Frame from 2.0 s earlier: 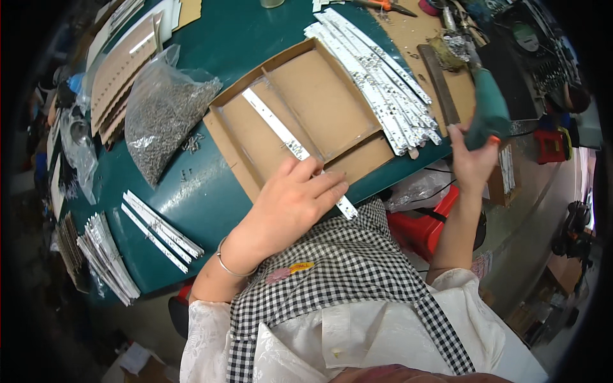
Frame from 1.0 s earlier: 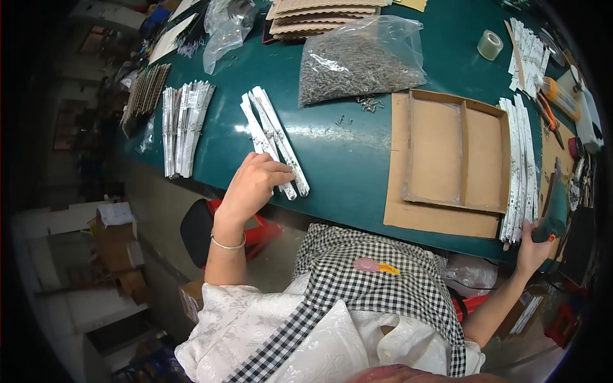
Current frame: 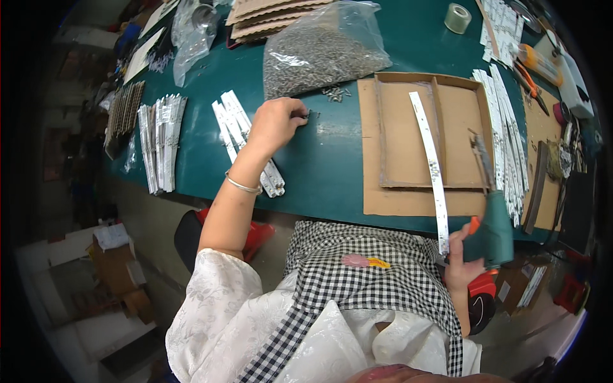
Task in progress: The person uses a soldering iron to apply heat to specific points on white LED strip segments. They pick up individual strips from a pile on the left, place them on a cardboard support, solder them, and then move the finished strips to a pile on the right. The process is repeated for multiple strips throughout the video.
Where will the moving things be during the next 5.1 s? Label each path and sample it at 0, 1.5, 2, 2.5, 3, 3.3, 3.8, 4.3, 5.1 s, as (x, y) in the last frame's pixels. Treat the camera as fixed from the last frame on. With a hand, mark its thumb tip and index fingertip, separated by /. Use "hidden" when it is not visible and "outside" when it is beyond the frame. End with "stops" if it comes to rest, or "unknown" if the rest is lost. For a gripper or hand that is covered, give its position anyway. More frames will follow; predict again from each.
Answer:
green soldering gun: (495, 222) (499, 206) (505, 196) (496, 181) (490, 182) (482, 175) (474, 170) (473, 168) (504, 198)
left hand: (301, 120)/(301, 110) (311, 120)/(310, 115) (368, 151)/(366, 141) (431, 201)/(439, 186) (430, 205)/(430, 197) (424, 187)/(428, 184) (418, 160)/(421, 155) stops
right hand: (453, 238)/(475, 218) (462, 221)/(485, 196) (462, 218)/(483, 194) (441, 203)/(471, 173) (436, 205)/(458, 181) (440, 198)/(456, 183) (442, 194)/(453, 180) (440, 193)/(452, 177) (467, 220)/(484, 193)

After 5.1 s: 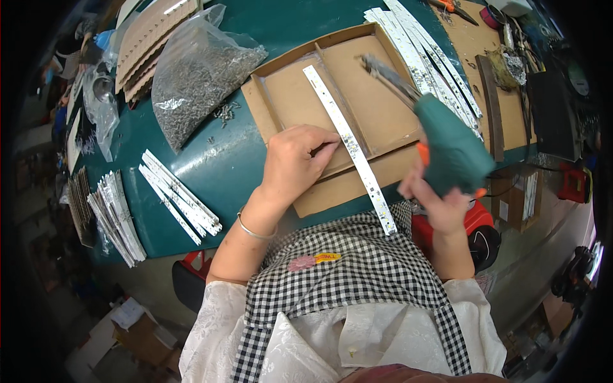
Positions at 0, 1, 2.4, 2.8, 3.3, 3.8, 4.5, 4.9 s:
green soldering gun: (447, 141) (449, 169) (547, 170) (513, 101) (490, 74) (552, 124) (440, 165) (460, 151)
white LED strip: (352, 146) (352, 146) (352, 146) (339, 148) (173, 206) (175, 201) hidden hidden
white LED strip: hidden hidden hidden hidden hidden (472, 69) (348, 139) (349, 139)
left hand: (331, 144)/(335, 136) (332, 142)/(335, 136) (355, 196)/(373, 180) (357, 224)/(376, 203) (197, 222)/(204, 211) (194, 220)/(200, 211) (213, 139)/(207, 132) (216, 146)/(209, 141)
right hand: (410, 183)/(421, 144) (430, 214)/(434, 183) (502, 177)/(526, 153) (492, 119)/(511, 109) (481, 102)/(494, 84) (511, 146)/(530, 123) (397, 203)/(417, 170) (411, 184)/(439, 148)

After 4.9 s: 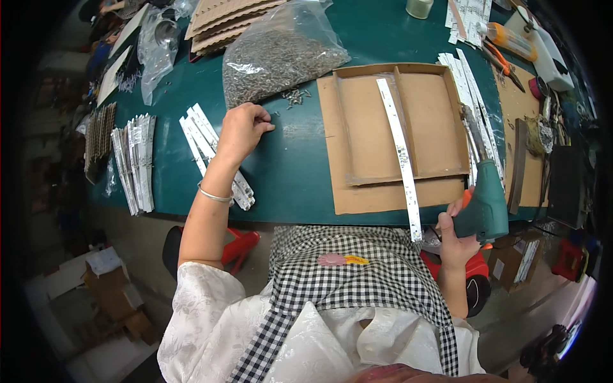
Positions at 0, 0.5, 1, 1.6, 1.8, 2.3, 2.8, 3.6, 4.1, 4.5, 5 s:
green soldering gun: (487, 194) (491, 183) (470, 173) (466, 169) (462, 162) (444, 151) (444, 150) (441, 150) (459, 165) (487, 193) (476, 203)
left hand: (269, 124)/(264, 118) (325, 147)/(325, 141) (399, 199)/(397, 194) (402, 199)/(403, 190) (392, 175)/(394, 169) (385, 146)/(388, 140) stops
right hand: (439, 213)/(470, 187) (439, 208)/(471, 177) (409, 205)/(434, 172) (412, 196)/(426, 183) (416, 188)/(429, 176) (414, 180)/(425, 163) (415, 179)/(425, 166) (415, 180)/(424, 163) (423, 191)/(430, 177) (453, 227)/(470, 189) (449, 241)/(462, 207)

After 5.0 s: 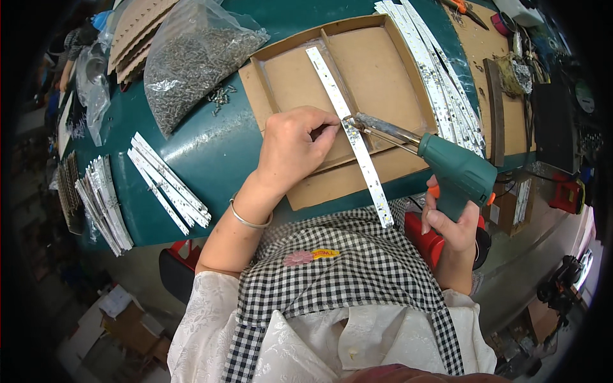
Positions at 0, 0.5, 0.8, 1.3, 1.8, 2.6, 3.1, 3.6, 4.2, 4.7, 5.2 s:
green soldering gun: (452, 166) (448, 166) (454, 164) (449, 166) (449, 167) (490, 164) (521, 176) (517, 106) (501, 78) (523, 141) (424, 171)
white LED strip: (352, 132) (352, 132) (352, 132) (352, 132) (352, 132) (352, 132) (352, 132) (340, 138) (161, 186) hidden hidden
white LED strip: hidden hidden hidden hidden hidden hidden hidden hidden hidden (411, 101) (348, 135)
left hand: (332, 127)/(334, 119) (332, 126)/(335, 118) (333, 126)/(335, 119) (331, 126)/(335, 119) (331, 126)/(335, 119) (331, 126)/(335, 118) (326, 151)/(335, 132) (355, 218)/(376, 198) (179, 209)/(189, 197) (196, 156)/(198, 144) (220, 119)/(211, 116)
right hand: (428, 214)/(436, 172) (425, 213)/(431, 177) (428, 211)/(434, 178) (424, 210)/(433, 178) (426, 211)/(434, 176) (457, 214)/(462, 166) (483, 220)/(495, 168) (485, 128)/(503, 121) (479, 109)/(494, 92) (466, 180)/(496, 134) (387, 202)/(403, 168)

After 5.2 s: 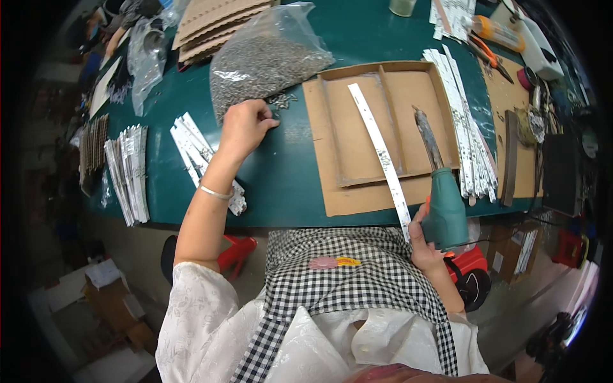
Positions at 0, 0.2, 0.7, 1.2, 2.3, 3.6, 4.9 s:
green soldering gun: (444, 201) (464, 194) (447, 166) (431, 163) (420, 157) (464, 169) (472, 198)
left hand: (273, 122)/(265, 117) (283, 129)/(279, 121) (370, 157)/(369, 151) (368, 156)/(369, 149) (367, 151)/(375, 145) (373, 154)/(379, 149) (372, 154)/(377, 150)
right hand: (408, 224)/(427, 196) (420, 217)/(441, 182) (408, 195)/(418, 179) (402, 192)/(410, 184) (394, 195)/(411, 161) (429, 203)/(444, 168) (447, 236)/(456, 203)

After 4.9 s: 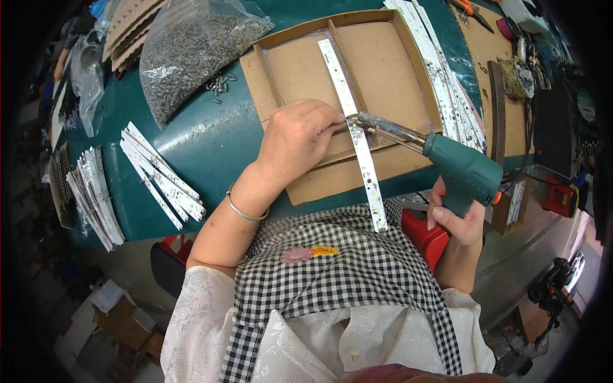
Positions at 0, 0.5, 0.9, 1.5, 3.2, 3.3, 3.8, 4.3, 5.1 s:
green soldering gun: (460, 165) (459, 166) (493, 157) (543, 179) (501, 85) (519, 98) (484, 154) (438, 158) (469, 152)
white LED strip: hidden hidden hidden hidden hidden hidden (377, 127) (341, 135) (348, 127)
left hand: (333, 125)/(338, 120) (331, 124)/(337, 119) (332, 124)/(339, 120) (332, 160)/(345, 149) (179, 183)/(181, 166) (191, 166)/(192, 149) (233, 87)/(232, 80) (230, 86)/(227, 78) (274, 108)/(285, 99)
right hand: (434, 210)/(441, 171) (432, 212)/(441, 171) (462, 209)/(464, 157) (496, 204)/(519, 163) (470, 115)/(491, 98) (481, 120)/(503, 103) (432, 198)/(463, 156) (387, 194)/(420, 153) (413, 180)/(444, 147)

